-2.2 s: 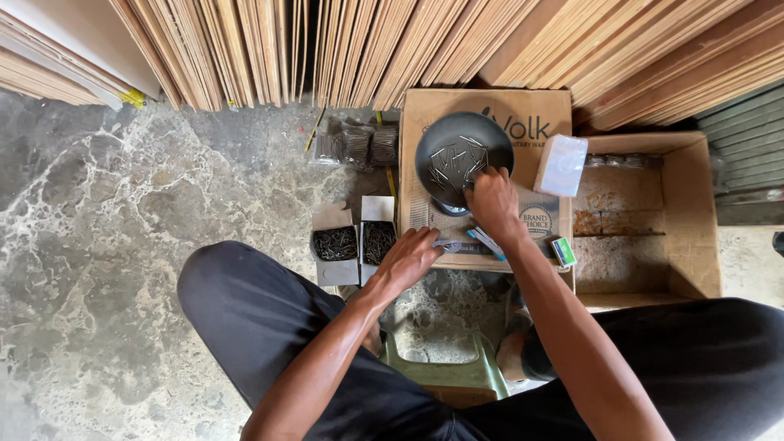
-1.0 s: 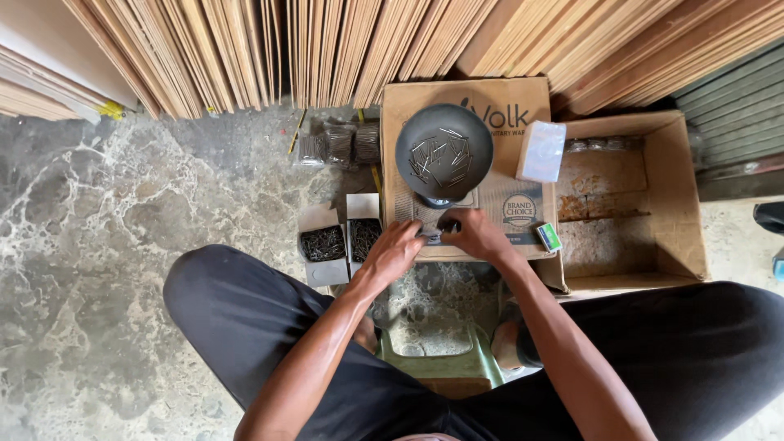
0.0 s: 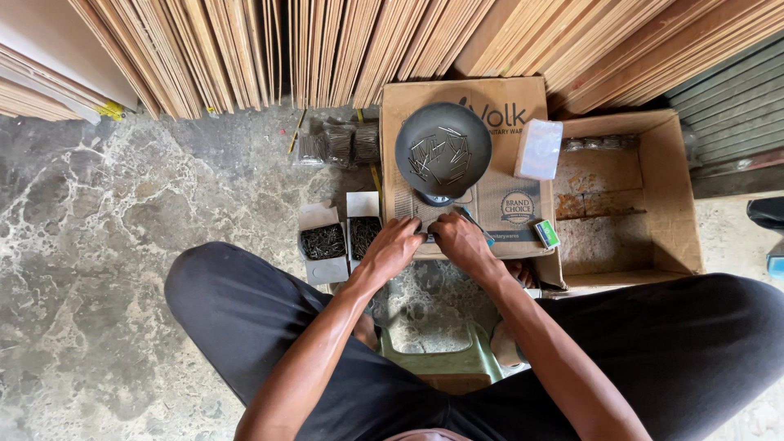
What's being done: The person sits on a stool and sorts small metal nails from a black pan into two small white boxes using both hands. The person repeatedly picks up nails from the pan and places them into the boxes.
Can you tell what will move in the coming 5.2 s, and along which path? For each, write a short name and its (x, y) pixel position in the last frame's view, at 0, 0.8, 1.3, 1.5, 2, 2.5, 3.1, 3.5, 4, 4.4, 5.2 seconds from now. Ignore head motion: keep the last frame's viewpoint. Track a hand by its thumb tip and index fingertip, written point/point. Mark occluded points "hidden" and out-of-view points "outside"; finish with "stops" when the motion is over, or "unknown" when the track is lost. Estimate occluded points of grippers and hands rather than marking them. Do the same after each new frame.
right hand: (435, 235)/(434, 235) (435, 245)/(434, 242) (457, 184)/(459, 161) (447, 182)/(458, 169) (445, 177)/(452, 168) (444, 208)/(443, 196) (432, 238)/(429, 230) (432, 238)/(429, 232) (435, 239)/(430, 235) (435, 240)/(430, 235) (432, 174)/(430, 166)

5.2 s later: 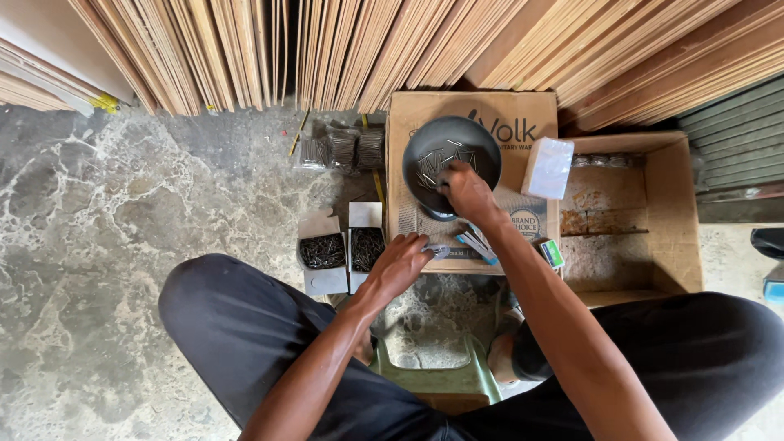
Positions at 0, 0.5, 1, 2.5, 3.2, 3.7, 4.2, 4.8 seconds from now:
right hand: (440, 189)/(438, 180) (435, 202)/(448, 197) (447, 230)/(444, 220) (439, 206)/(441, 196) (429, 192)/(446, 182) (440, 183)/(437, 176) (440, 187)/(437, 179) (437, 189)/(441, 180)

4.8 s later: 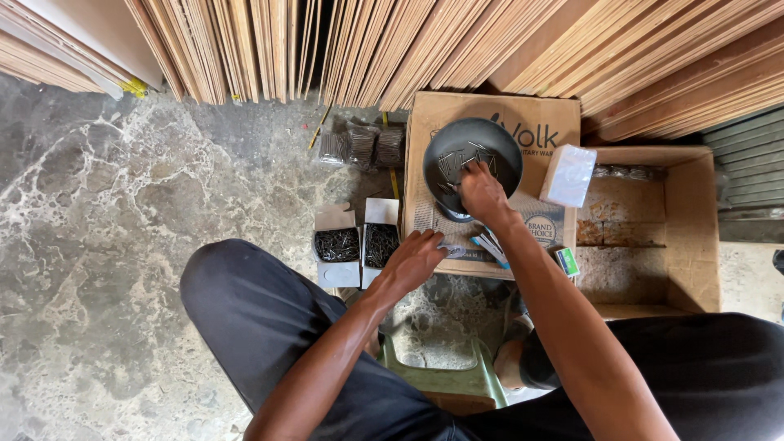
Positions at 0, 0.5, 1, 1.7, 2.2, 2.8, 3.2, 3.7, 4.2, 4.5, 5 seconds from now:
right hand: (456, 190)/(461, 181) (464, 231)/(467, 221) (459, 252)/(454, 243) (459, 255)/(457, 249) (476, 229)/(481, 220) (473, 197)/(483, 190) (465, 194)/(477, 191) (463, 220)/(464, 209) (459, 258)/(458, 249) (461, 257)/(462, 252) (464, 264)/(462, 259)

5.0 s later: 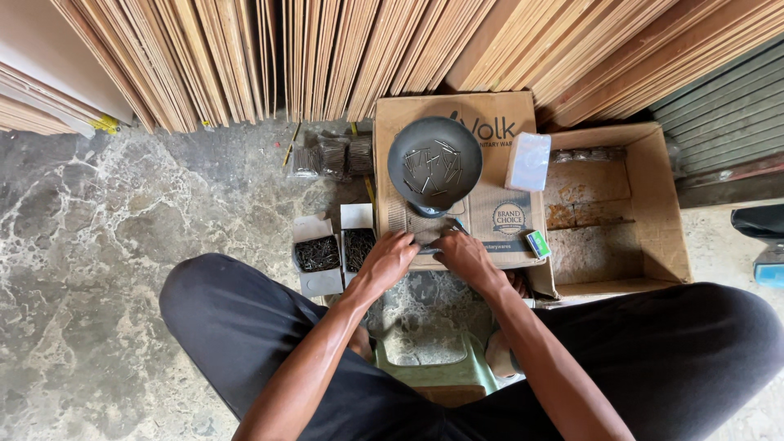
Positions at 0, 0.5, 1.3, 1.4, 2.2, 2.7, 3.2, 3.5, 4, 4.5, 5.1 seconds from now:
right hand: (436, 256)/(434, 252) (435, 260)/(432, 259) (423, 187)/(439, 182) (425, 186)/(438, 182) (422, 175)/(436, 167) (423, 245)/(421, 241) (428, 252)/(426, 250) (430, 253)/(428, 252) (429, 218)/(430, 212) (418, 194)/(423, 183) (416, 195)/(427, 188)

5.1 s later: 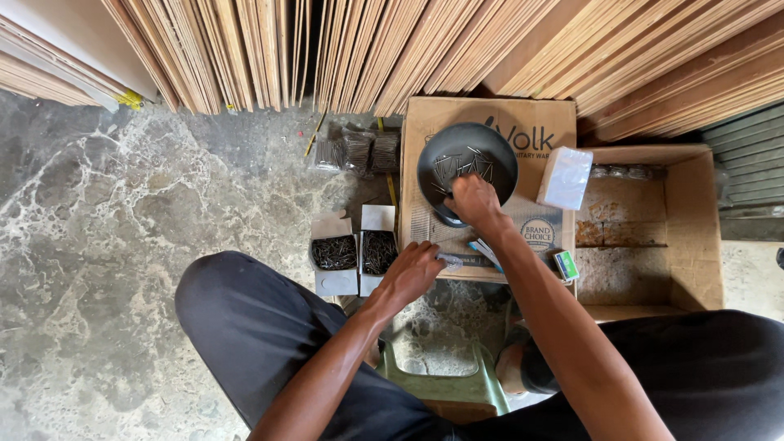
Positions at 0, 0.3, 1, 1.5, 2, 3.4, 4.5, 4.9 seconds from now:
right hand: (444, 203)/(456, 196) (442, 202)/(457, 197) (453, 266)/(450, 257) (455, 266)/(456, 263) (456, 266)/(455, 264) (445, 206)/(464, 200) (441, 195)/(456, 190) (463, 236)/(464, 227)

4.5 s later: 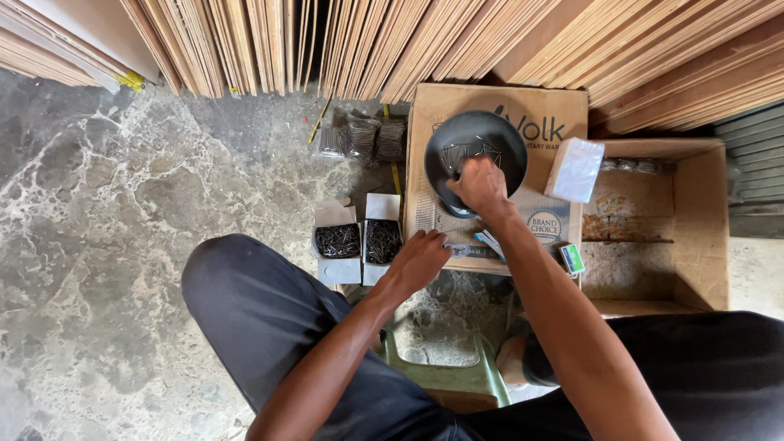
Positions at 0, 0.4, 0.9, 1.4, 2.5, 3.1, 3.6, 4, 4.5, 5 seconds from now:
right hand: (449, 184)/(464, 179) (472, 226)/(473, 217) (459, 255)/(463, 249) (463, 255)/(461, 251) (464, 269)/(466, 265) (474, 202)/(479, 190) (467, 170)/(484, 172) (462, 173)/(477, 168) (467, 244)/(462, 235) (463, 253)/(462, 253)

